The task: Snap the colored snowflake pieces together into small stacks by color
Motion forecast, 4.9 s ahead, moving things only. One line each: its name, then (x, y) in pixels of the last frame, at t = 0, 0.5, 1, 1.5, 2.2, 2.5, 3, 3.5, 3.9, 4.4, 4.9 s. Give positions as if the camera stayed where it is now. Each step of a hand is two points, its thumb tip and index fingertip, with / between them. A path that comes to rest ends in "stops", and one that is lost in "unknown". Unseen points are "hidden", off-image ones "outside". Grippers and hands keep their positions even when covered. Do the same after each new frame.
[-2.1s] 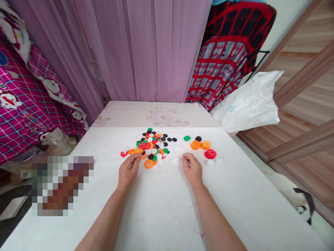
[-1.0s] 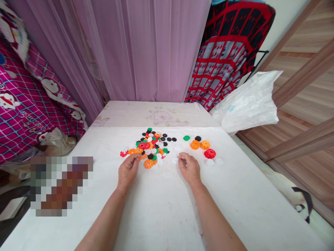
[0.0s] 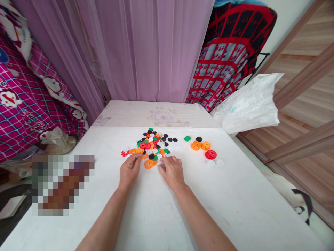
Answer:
white snowflake piece: (160, 162) (160, 163) (162, 164) (179, 159) (177, 159) (177, 160) (177, 160) hidden hidden hidden hidden
white snowflake piece: hidden hidden hidden (155, 168) (155, 168) (155, 168) (155, 168) (155, 168) (154, 168) (178, 158) (178, 159)
right hand: (161, 165)/(160, 162) (161, 165)/(158, 161) (165, 167)/(165, 159) (181, 161)/(184, 154) (179, 162)/(180, 156) (179, 163)/(179, 156) (179, 162)/(179, 156) (166, 167)/(164, 165) (154, 170)/(155, 165) (177, 162)/(181, 155) (179, 162)/(180, 154)

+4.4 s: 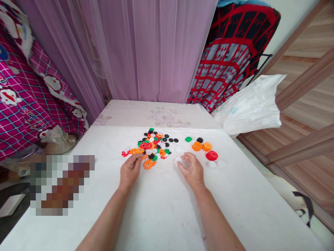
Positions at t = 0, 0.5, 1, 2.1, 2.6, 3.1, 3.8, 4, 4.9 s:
white snowflake piece: hidden (180, 149) (180, 149) (180, 149) (182, 148) (184, 152) (178, 161) (178, 161) hidden
right hand: (178, 163)/(182, 155) (180, 163)/(181, 154) (180, 164)/(180, 155) (180, 164)/(179, 156) (183, 151)/(182, 146) (183, 155)/(186, 148) (179, 164)/(179, 155) (179, 164)/(179, 155) (179, 150)/(180, 142)

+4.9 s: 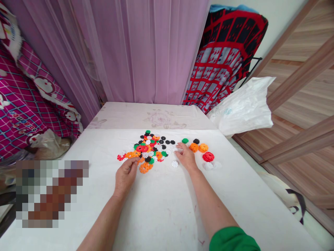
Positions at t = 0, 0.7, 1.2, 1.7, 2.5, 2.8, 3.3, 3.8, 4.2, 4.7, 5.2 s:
white snowflake piece: (176, 149) (176, 162) (175, 163) hidden hidden hidden hidden hidden hidden hidden hidden
white snowflake piece: hidden hidden hidden (171, 153) (171, 153) (169, 152) (176, 156) (175, 161) stops
right hand: (176, 152)/(177, 144) (177, 166)/(180, 155) (177, 167)/(178, 157) (184, 171)/(177, 170) (182, 160)/(179, 157) (171, 155)/(166, 152) (178, 158)/(176, 152) (175, 165)/(174, 156) (175, 166)/(174, 158) (176, 165)/(176, 158) (176, 167)/(174, 159)

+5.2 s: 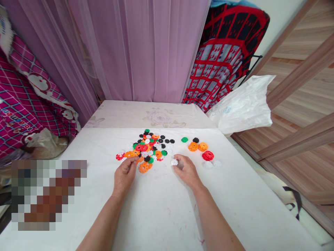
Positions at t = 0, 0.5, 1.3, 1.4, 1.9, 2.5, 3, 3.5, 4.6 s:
white snowflake piece: (172, 149) (173, 149) (174, 149) (175, 150) (177, 159) (174, 161) hidden hidden hidden
right hand: (176, 166)/(173, 158) (173, 153)/(171, 150) (175, 154)/(173, 147) (176, 155)/(175, 148) (177, 163)/(177, 153) (176, 165)/(173, 155) (180, 153)/(177, 148) (171, 149)/(170, 141) (172, 151)/(170, 147)

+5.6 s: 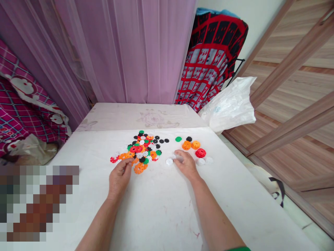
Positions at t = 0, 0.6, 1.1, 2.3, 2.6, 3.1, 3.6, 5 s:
orange snowflake piece: (153, 154) (153, 154) (153, 154) (157, 152) (158, 152) (165, 146) stops
right hand: (175, 159)/(174, 153) (175, 158)/(178, 148) (173, 163)/(174, 150) (153, 156)/(149, 156) (167, 149)/(163, 151) (164, 151)/(160, 152) (161, 158)/(156, 153) (161, 157)/(158, 156)

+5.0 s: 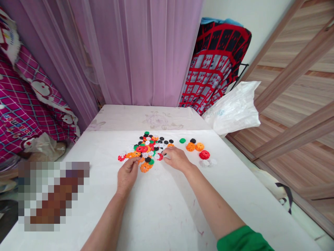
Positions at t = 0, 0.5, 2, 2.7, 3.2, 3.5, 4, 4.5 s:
stack of white snowflake pieces: (174, 162) (174, 162) (174, 162) (174, 162) (179, 164) (194, 169) (202, 168) (201, 168)
white snowflake piece: (160, 151) (159, 153) (175, 159) hidden hidden hidden hidden hidden
right hand: (166, 158)/(162, 156) (160, 157)/(156, 151) (178, 163)/(176, 153) (175, 167)/(175, 152) (179, 167)/(182, 154) (192, 170)/(197, 159) (200, 170)/(208, 160) (205, 175)/(205, 171)

